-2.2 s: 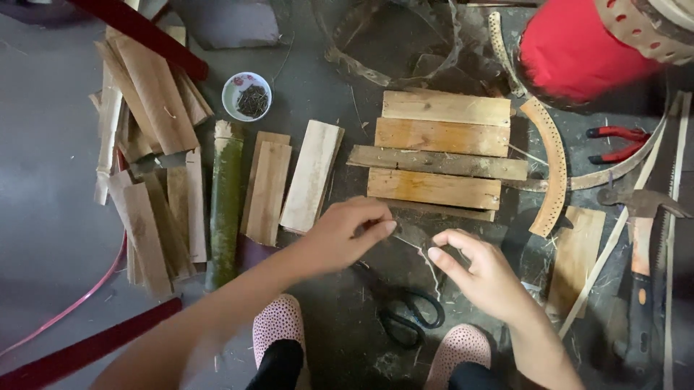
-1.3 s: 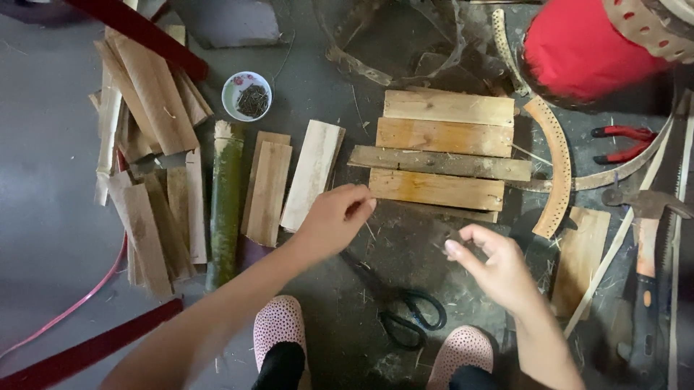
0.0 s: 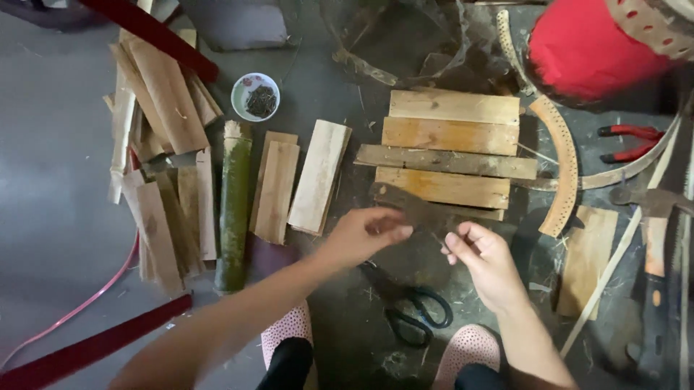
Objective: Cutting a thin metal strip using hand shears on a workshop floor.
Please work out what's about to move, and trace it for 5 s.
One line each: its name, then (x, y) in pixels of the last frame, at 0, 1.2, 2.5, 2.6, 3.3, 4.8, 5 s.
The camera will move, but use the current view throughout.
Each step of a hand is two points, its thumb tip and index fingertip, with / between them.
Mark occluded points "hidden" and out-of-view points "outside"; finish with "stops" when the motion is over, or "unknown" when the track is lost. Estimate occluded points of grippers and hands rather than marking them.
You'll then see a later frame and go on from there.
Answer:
curved perforated strip: (418, 211) (387, 205) (456, 201) (468, 196) (428, 225) (356, 166) (345, 165)
left hand: (407, 231)/(403, 226) (397, 224)/(387, 231) (403, 250)/(400, 235) (401, 248)/(400, 235) (383, 199)/(388, 215) (354, 175)/(355, 175) (346, 171)/(343, 163)
right hand: (447, 237)/(451, 243) (415, 257)/(416, 246) (478, 231)/(479, 241) (483, 232)/(484, 243) (461, 252)/(463, 264) (418, 331)/(423, 294) (423, 324)/(428, 305)

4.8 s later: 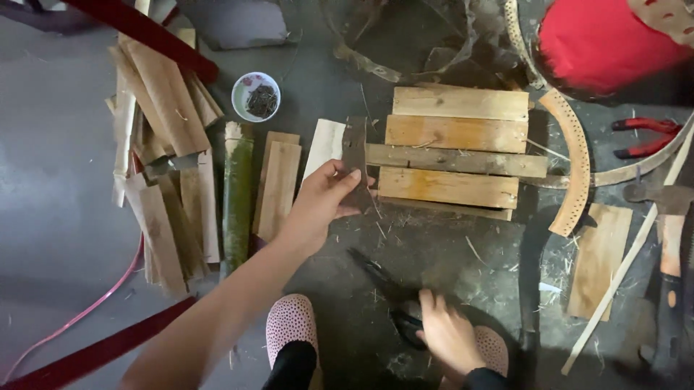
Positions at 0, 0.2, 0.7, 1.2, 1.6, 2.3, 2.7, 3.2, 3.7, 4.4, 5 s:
curved perforated strip: (357, 168) (345, 167) (331, 149) (361, 180) (402, 212) (367, 123) (385, 141) (390, 145) (373, 149) (351, 194) (349, 188)
black-handled shears: (397, 297) (399, 298) (405, 312) (458, 260) (490, 211) (423, 276) (416, 274) (417, 273) (415, 269) (418, 265) (412, 269)
left hand: (355, 178)/(356, 177) (346, 174)/(344, 164) (330, 161)/(322, 147) (346, 190)/(357, 180) (379, 216)/(389, 203) (366, 178)/(376, 182) (380, 195)/(381, 205) (386, 201)/(389, 209) (387, 206)/(394, 205) (395, 224)/(403, 217) (390, 221)/(395, 216)
right hand: (423, 333)/(428, 296) (428, 325)/(433, 306) (419, 343)/(425, 319) (434, 304)/(438, 291) (425, 255)/(452, 244) (441, 292)/(402, 257) (435, 288)/(392, 272) (436, 285)/(393, 257) (437, 285)/(386, 265) (430, 287)/(386, 266) (424, 289)/(382, 258)

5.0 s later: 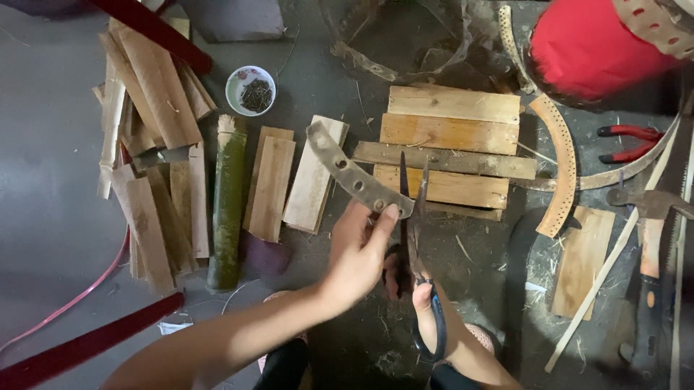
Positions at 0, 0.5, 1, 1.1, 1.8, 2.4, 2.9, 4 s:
curved perforated strip: (352, 180) (353, 193) (348, 170) (352, 171) (354, 176) (376, 138) (391, 142) (409, 152)
left hand: (392, 214)/(397, 209) (397, 219)/(400, 224) (392, 206)/(398, 202) (394, 207)/(401, 204) (395, 210)/(398, 208) (390, 194)/(393, 203) (396, 198)/(405, 202) (398, 207)/(402, 220)
right hand: (425, 283)/(381, 251) (426, 280)/(401, 233) (436, 286)/(387, 256) (433, 286)/(387, 254) (423, 284)/(406, 276) (421, 287)/(397, 287) (433, 287)/(401, 278) (435, 292)/(398, 282)

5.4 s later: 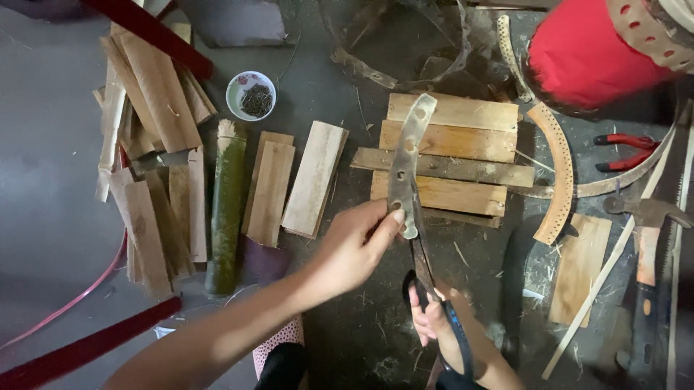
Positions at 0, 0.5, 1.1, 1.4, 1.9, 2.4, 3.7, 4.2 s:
curved perforated strip: (404, 166) (401, 169) (406, 187) (401, 193) (404, 193) (395, 209) (390, 218) (397, 230)
black-handled shears: (426, 282) (422, 284) (420, 292) (420, 296) (425, 293) (422, 299) (423, 303) (424, 307)
left hand: (398, 219)/(403, 233) (392, 207)/(396, 217) (399, 220)/(394, 241) (398, 226)/(395, 246) (398, 221)/(398, 237) (395, 222)/(390, 244) (382, 211)/(379, 231) (386, 217)/(375, 242)
right hand: (431, 304)/(407, 305) (427, 306)/(407, 305) (427, 302)/(404, 308) (421, 313)/(392, 292) (425, 314)/(408, 309) (427, 317)/(395, 307) (426, 312)/(408, 318) (434, 315)/(406, 322)

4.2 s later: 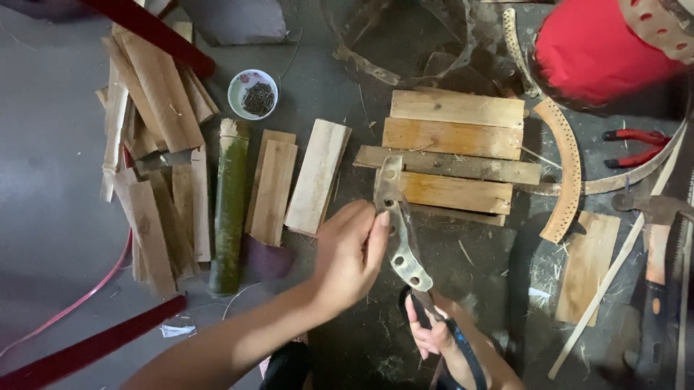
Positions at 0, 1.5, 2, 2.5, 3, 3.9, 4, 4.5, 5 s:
curved perforated strip: (396, 225) (398, 230) (400, 235) (404, 241) (403, 244) (407, 256) (407, 257) (404, 255) (399, 254)
left hand: (385, 212)/(374, 238) (391, 219)/(385, 243) (392, 226)/(385, 247) (395, 230)/(387, 252) (396, 231)/(393, 255) (390, 226)/(388, 247) (391, 227)/(390, 249) (387, 223)/(386, 243) (384, 224)/(384, 243)
right hand: (435, 310)/(407, 317) (432, 317)/(398, 316) (432, 319)/(387, 304) (429, 321)/(398, 279) (427, 320)/(398, 298) (436, 317)/(412, 315) (439, 318)/(417, 321) (428, 313)/(412, 316) (423, 321)/(402, 314)

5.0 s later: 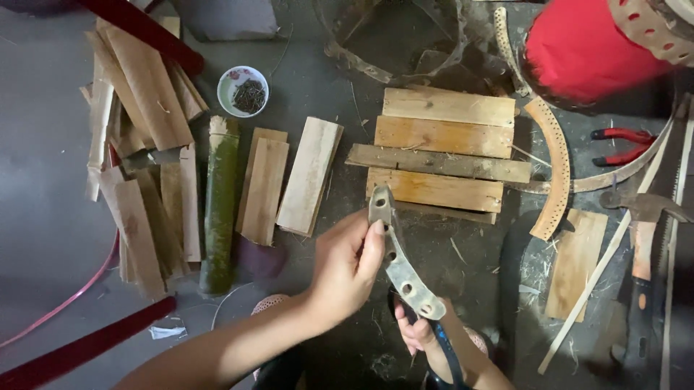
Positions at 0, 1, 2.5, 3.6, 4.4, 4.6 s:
curved perforated strip: (396, 257) (401, 258) (376, 181) (497, 188) (494, 202) (479, 199)
black-handled shears: (420, 309) (417, 306) (391, 301) hidden hidden hidden
left hand: (381, 227)/(381, 245) (389, 229)/(385, 250) (356, 192)/(376, 173) (395, 135)/(417, 73) (462, 209)/(443, 224) (460, 228)/(456, 238)
right hand: (418, 324)/(396, 317) (420, 314)/(389, 307) (418, 311)/(432, 317) (566, 230)/(550, 218) (535, 217)/(532, 221) (537, 218)/(529, 222)

